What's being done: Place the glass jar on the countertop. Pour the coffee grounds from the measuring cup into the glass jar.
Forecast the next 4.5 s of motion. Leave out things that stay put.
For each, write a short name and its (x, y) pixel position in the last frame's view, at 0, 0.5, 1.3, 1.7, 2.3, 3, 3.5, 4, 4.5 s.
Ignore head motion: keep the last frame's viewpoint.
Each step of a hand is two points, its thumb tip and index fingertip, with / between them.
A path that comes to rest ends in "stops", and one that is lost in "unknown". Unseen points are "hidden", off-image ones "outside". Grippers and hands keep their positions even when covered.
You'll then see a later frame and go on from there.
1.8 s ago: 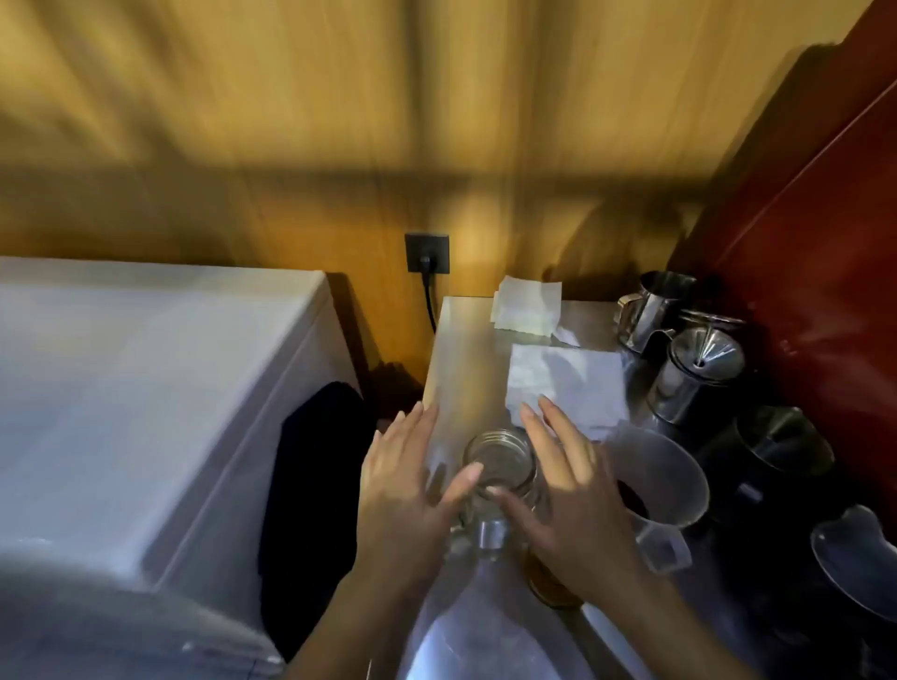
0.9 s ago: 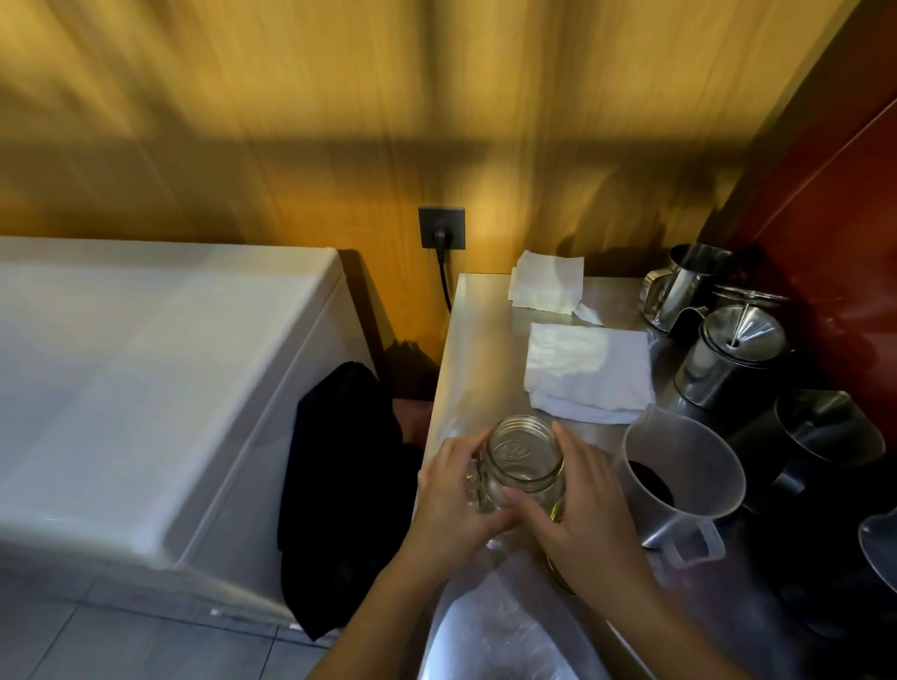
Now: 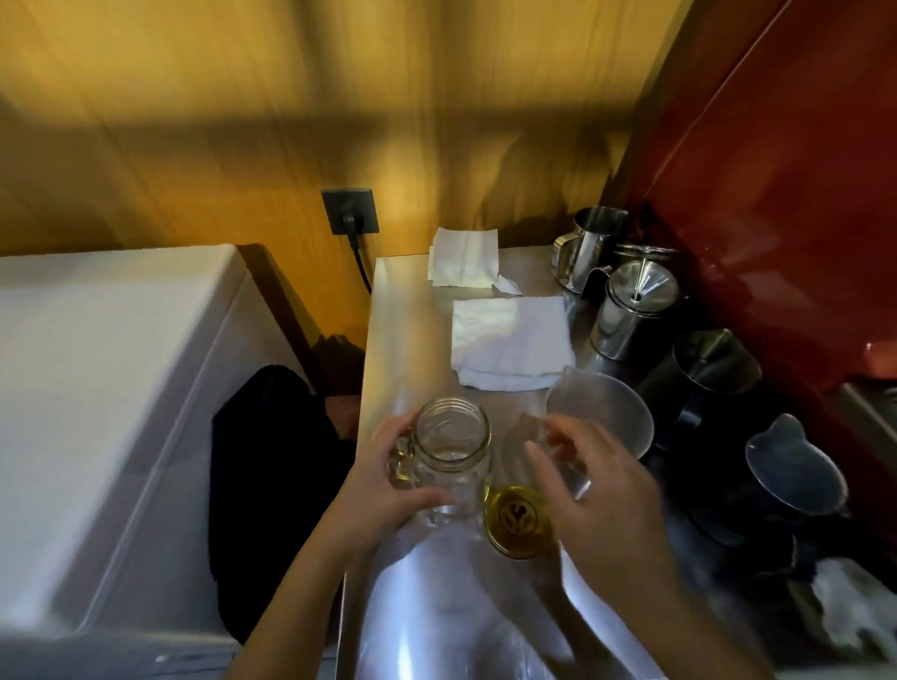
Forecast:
glass mason jar with handle: (451, 457) (467, 447) stops
translucent plastic measuring cup: (598, 418) (598, 418) (588, 430) (575, 398) (570, 345) (539, 341) (515, 345) (504, 346) (490, 357)
left hand: (463, 501)/(433, 410) (478, 497)/(452, 408) (475, 495)/(448, 407) (483, 489)/(444, 406) (487, 488)/(447, 407) (493, 481)/(445, 404) stops
right hand: (529, 445)/(535, 424) (597, 480)/(631, 481) (633, 422)/(635, 428) (625, 385)/(630, 384) (610, 304)/(599, 288) (534, 291)/(529, 284) (493, 304)/(495, 302) (471, 324)/(482, 316) (441, 344)/(466, 339)

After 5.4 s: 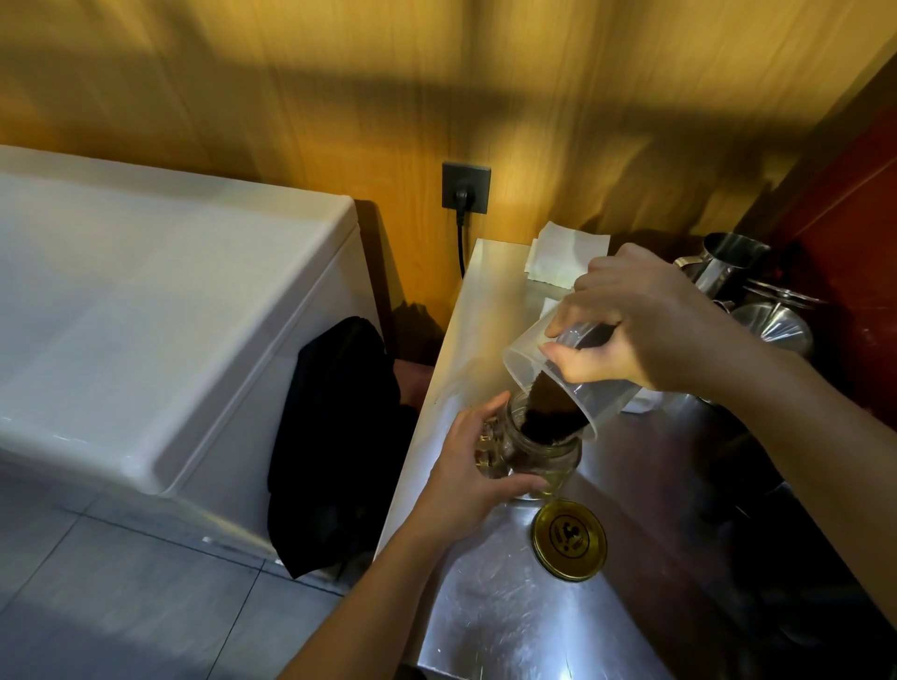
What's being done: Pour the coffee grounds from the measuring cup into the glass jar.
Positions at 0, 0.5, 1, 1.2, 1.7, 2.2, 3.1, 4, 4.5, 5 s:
translucent plastic measuring cup: (579, 362) (580, 357) (576, 358) (573, 358) (576, 350) (570, 350) (567, 351) (572, 347) (570, 346) (575, 332)
right hand: (546, 352)/(559, 335) (552, 346)/(564, 331) (562, 351)/(566, 328) (553, 352)/(562, 332) (547, 340)/(564, 326) (546, 345)/(564, 332) (555, 354)/(562, 334) (565, 356)/(566, 336) (558, 351)/(564, 334) (561, 344)/(564, 327)

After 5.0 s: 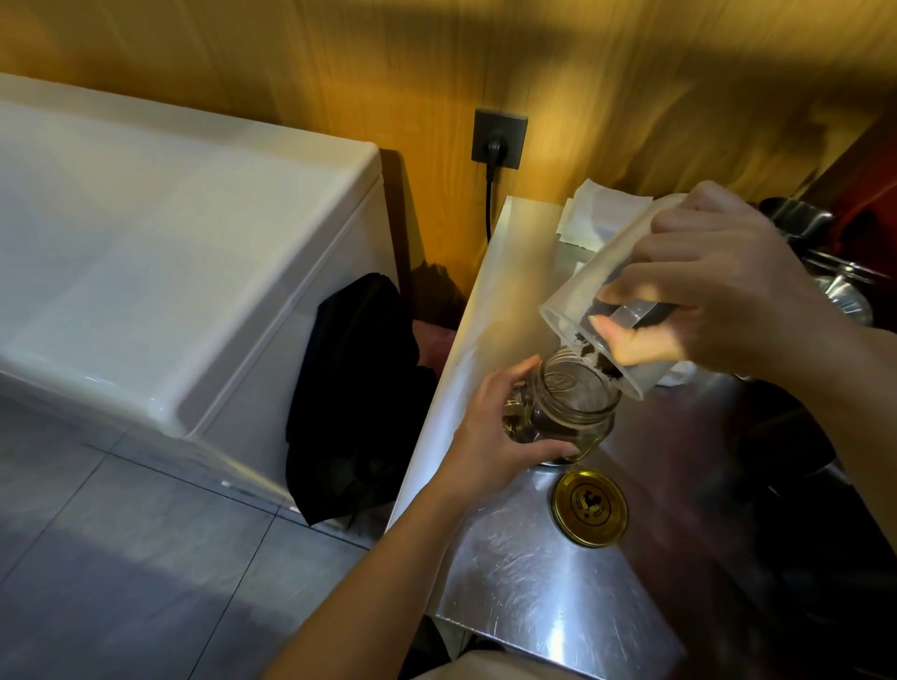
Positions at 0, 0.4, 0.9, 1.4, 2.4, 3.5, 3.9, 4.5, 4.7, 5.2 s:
translucent plastic measuring cup: (624, 294) (614, 303) (611, 307) (610, 304) (603, 304) (601, 300) (588, 309) (635, 307) (637, 315) (733, 350)
right hand: (605, 307)/(612, 288) (588, 313)/(609, 299) (603, 307)/(605, 296) (594, 314)/(609, 308) (589, 315)/(593, 306) (593, 316)/(609, 316) (580, 339)/(602, 339) (514, 81)/(540, 85) (634, 324)/(653, 313) (838, 362)/(805, 383)

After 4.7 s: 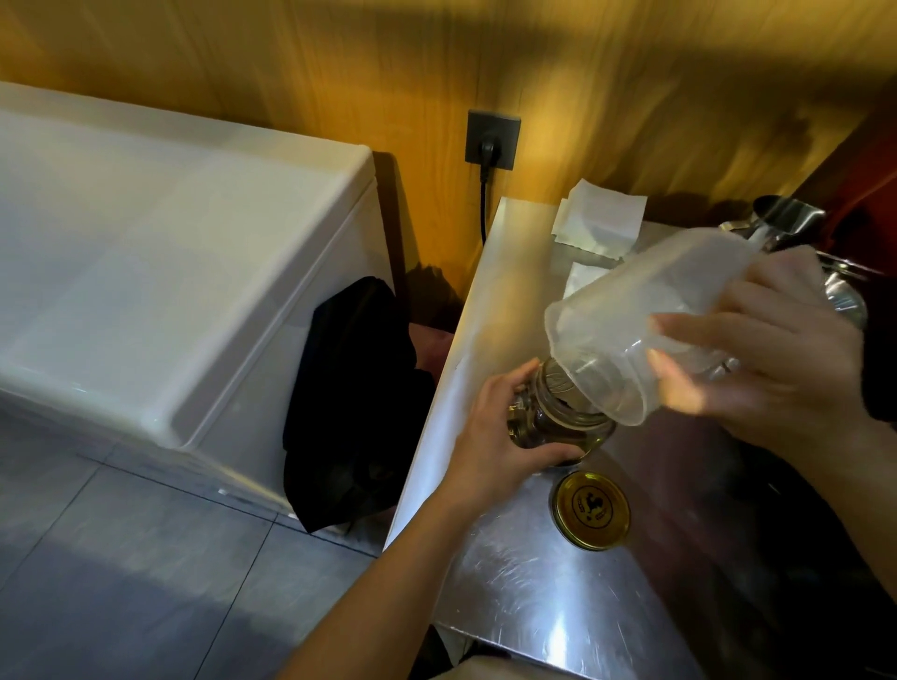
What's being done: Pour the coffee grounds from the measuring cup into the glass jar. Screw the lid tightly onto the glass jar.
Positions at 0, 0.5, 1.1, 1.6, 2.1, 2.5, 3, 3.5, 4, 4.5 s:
translucent plastic measuring cup: (648, 322) (728, 356) (702, 406) (684, 441) stops
gold metal jar lid: (590, 509) (590, 509) (590, 509) (590, 509) (594, 507) (599, 508) (659, 409) (597, 373) (586, 380) (585, 380)
left hand: (578, 451)/(540, 361) (586, 451)/(548, 359) (580, 449)/(546, 358) (576, 450)/(549, 359) (575, 450)/(546, 359) (568, 449)/(542, 360) (573, 451)/(546, 362) (564, 447)/(550, 364) (564, 447)/(556, 370) (566, 444)/(553, 371)
right hand: (637, 327)/(655, 315) (840, 361)/(807, 382) (771, 434)/(754, 439) (752, 437)/(771, 427) (566, 532)/(605, 471) (572, 541)/(598, 482) (637, 453)/(692, 377) (585, 411)/(598, 343) (589, 410)/(563, 348) (566, 419)/(552, 350)

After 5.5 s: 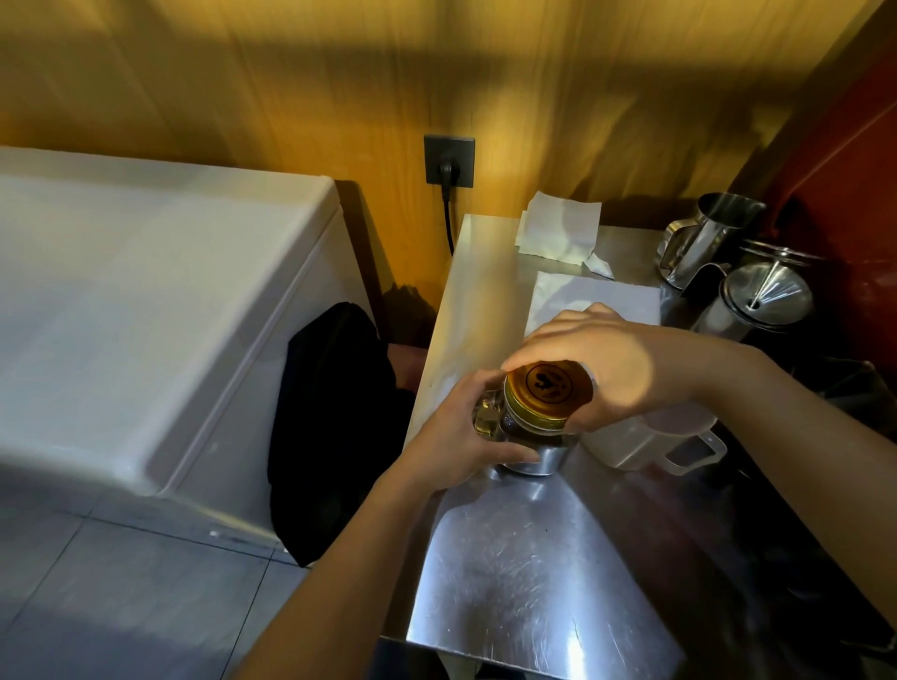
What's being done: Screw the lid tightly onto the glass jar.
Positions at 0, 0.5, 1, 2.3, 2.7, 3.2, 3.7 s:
right hand: (553, 425)/(499, 370) (550, 430)/(504, 370) (518, 425)/(507, 350) (524, 432)/(496, 367) (510, 413)/(519, 377) (507, 407)/(527, 377) (493, 419)/(515, 353)

